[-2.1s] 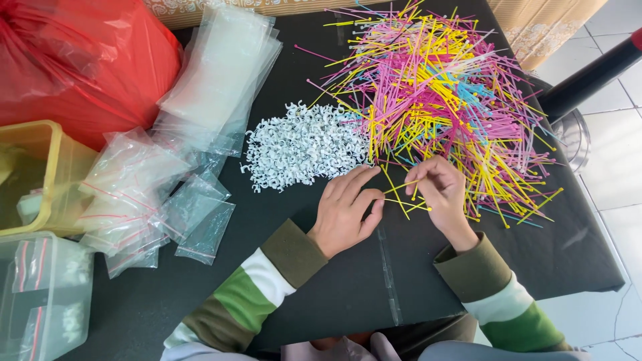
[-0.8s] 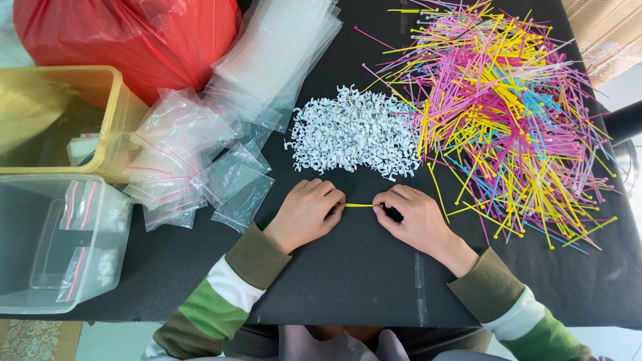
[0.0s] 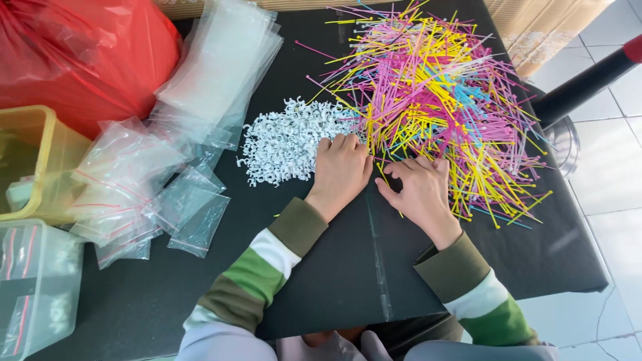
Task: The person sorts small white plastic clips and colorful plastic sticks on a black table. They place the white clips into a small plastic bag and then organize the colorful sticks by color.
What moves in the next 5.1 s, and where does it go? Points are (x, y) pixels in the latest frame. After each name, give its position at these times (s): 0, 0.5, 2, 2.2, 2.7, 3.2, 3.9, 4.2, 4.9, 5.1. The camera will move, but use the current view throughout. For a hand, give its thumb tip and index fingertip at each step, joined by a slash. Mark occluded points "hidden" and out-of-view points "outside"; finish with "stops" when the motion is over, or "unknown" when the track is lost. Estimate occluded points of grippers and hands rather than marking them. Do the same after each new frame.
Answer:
bundle of yellow plastic sticks: (278, 215) (278, 215) (278, 215) (296, 200) (304, 202) (312, 204) (279, 212) stops
yellow plastic stick: hidden (386, 163) (328, 205) (320, 208) hidden hidden hidden hidden hidden hidden
left hand: (370, 157)/(361, 155) (374, 143)/(365, 145) (301, 208)/(298, 209) (296, 212)/(291, 213) (297, 211)/(297, 197) (296, 212)/(297, 202) (387, 142)/(383, 134) (381, 132)/(378, 128) (380, 140)/(372, 142) (378, 139)/(373, 142)
right hand: (380, 178)/(389, 173) (397, 170)/(396, 168) (352, 210)/(345, 205) (343, 210)/(337, 208) (332, 204)/(326, 191) (342, 206)/(334, 194) (409, 144)/(417, 128) (404, 143)/(409, 126) (445, 141)/(439, 125) (454, 141)/(447, 126)

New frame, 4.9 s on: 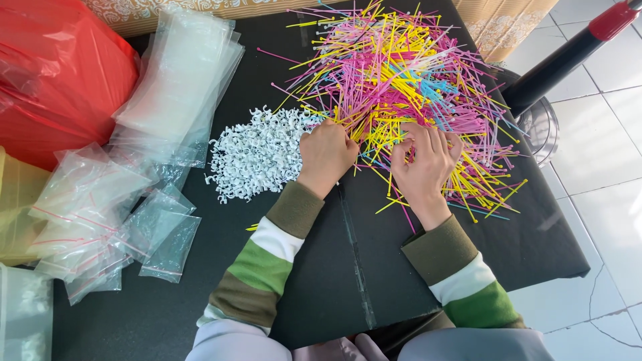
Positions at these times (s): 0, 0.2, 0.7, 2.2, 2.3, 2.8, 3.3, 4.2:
bundle of yellow plastic sticks: (253, 228) (253, 228) (253, 228) (284, 214) (284, 214) (294, 212) (250, 223) (250, 223)
yellow plastic stick: (346, 122) (343, 125) (336, 175) hidden hidden hidden hidden hidden
left hand: (350, 144)/(343, 147) (345, 144)/(341, 147) (318, 177)/(316, 182) (265, 222)/(266, 213) (263, 221)/(263, 212) (293, 218)/(293, 205) (335, 139)/(335, 137) (329, 136)/(329, 138)
right hand: (410, 142)/(401, 127) (417, 141)/(408, 128) (369, 166)/(347, 166) (304, 213)/(297, 207) (303, 211)/(297, 207) (317, 197)/(312, 190) (361, 157)/(352, 149) (383, 148)/(373, 140)

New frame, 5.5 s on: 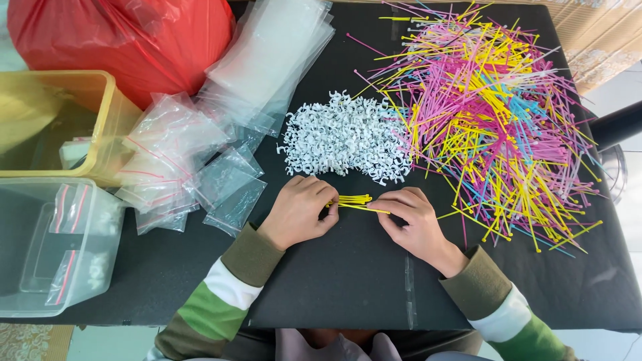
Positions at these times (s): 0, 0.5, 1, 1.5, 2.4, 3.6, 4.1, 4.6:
bundle of yellow plastic sticks: (349, 200) (356, 198) (351, 199) (353, 199) (363, 202) (363, 202) (363, 202) (345, 198)
few yellow plastic sticks: hidden hidden hidden hidden (416, 127) (433, 149) (376, 197) hidden
left hand: (336, 204)/(333, 202) (349, 215)/(351, 200) (342, 207)/(344, 193) (352, 199)/(359, 177) (411, 149)/(408, 156) (394, 152)/(407, 141) (340, 195)/(349, 188) (319, 199)/(320, 198)
right hand: (380, 205)/(369, 206) (375, 221)/(369, 196) (384, 207)/(379, 196) (388, 190)/(385, 187) (427, 158)/(425, 154) (475, 153)/(466, 154) (389, 199)/(384, 194) (382, 209)/(370, 193)

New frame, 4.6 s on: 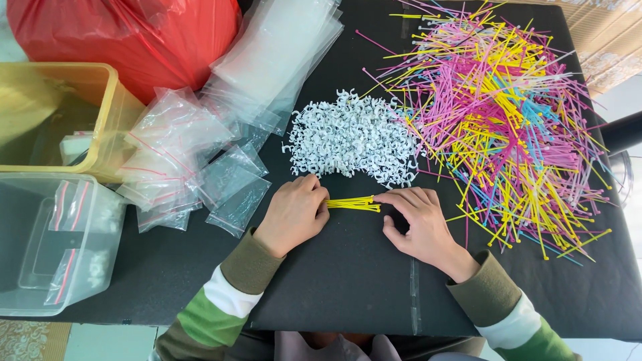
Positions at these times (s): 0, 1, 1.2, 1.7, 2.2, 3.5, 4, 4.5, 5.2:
bundle of yellow plastic sticks: (351, 204) (354, 209) (359, 212) (438, 221) (438, 221) (438, 221) (366, 209) (363, 206) (361, 206)
yellow plastic stick: hidden hidden hidden hidden hidden (435, 176) (363, 204) hidden hidden
left hand: (323, 202)/(324, 201) (346, 208)/(340, 195) (350, 212)/(341, 196) (412, 168)/(414, 164) (433, 142)/(429, 150) (403, 182)/(409, 181) (344, 202)/(353, 197) (355, 213)/(357, 198) (353, 212)/(353, 200)
right hand: (388, 215)/(376, 198) (373, 218)/(370, 200) (375, 214)/(370, 201) (456, 168)/(449, 161) (452, 164)/(450, 160) (457, 180)/(460, 180) (383, 217)/(378, 217) (380, 212)/(375, 199) (377, 213)/(372, 195)

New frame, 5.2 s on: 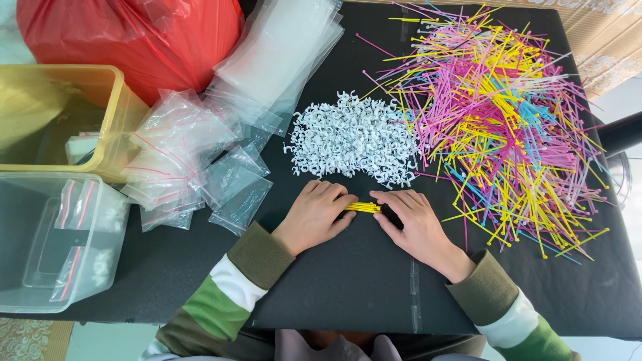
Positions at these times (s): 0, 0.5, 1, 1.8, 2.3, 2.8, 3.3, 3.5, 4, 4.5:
bundle of yellow plastic sticks: (361, 207) (314, 201) (314, 201) (314, 201) (314, 201) (347, 204) (348, 204) (350, 204) (359, 203) (323, 201)
few yellow plastic sticks: hidden hidden hidden (452, 144) (402, 174) hidden hidden hidden hidden hidden
left hand: (354, 213)/(353, 201) (395, 193)/(394, 180) (424, 149)/(424, 162) (418, 143)/(414, 151) (372, 173)/(369, 175) (324, 194)/(321, 194) (335, 217)/(334, 191) (335, 211)/(334, 196) (355, 212)/(357, 191) (436, 158)/(434, 155)
right hand: (377, 213)/(373, 196) (432, 175)/(428, 169) (456, 163)/(460, 154) (491, 162)/(479, 158) (442, 183)/(435, 184) (390, 210)/(381, 211) (381, 217)/(377, 195) (383, 212)/(380, 192) (390, 200)/(390, 188) (444, 161)/(452, 156)

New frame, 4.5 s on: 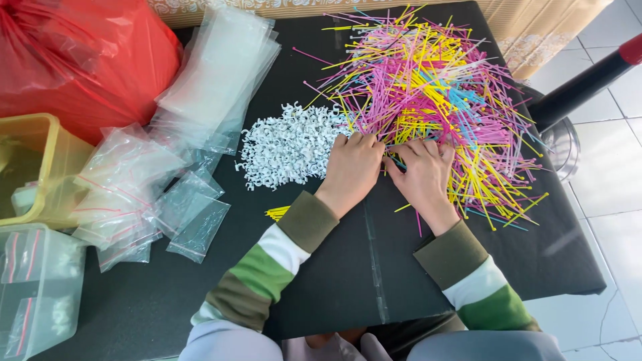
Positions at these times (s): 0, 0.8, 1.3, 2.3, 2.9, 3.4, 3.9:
bundle of yellow plastic sticks: (279, 213) (279, 213) (279, 213) (305, 206) (305, 217) stops
yellow plastic stick: hidden (398, 130) (405, 151) (297, 220) hidden hidden hidden
left hand: (378, 154)/(376, 151) (387, 136)/(386, 139) (372, 150)/(372, 152) (294, 229)/(288, 204) (292, 226)/(290, 212) (231, 170)/(223, 154) (200, 129)/(197, 127)
right hand: (388, 155)/(394, 150) (401, 146)/(404, 151) (445, 152)/(439, 155) (318, 220)/(314, 193) (316, 222)/(311, 209) (267, 192)/(262, 183) (207, 130)/(202, 108)

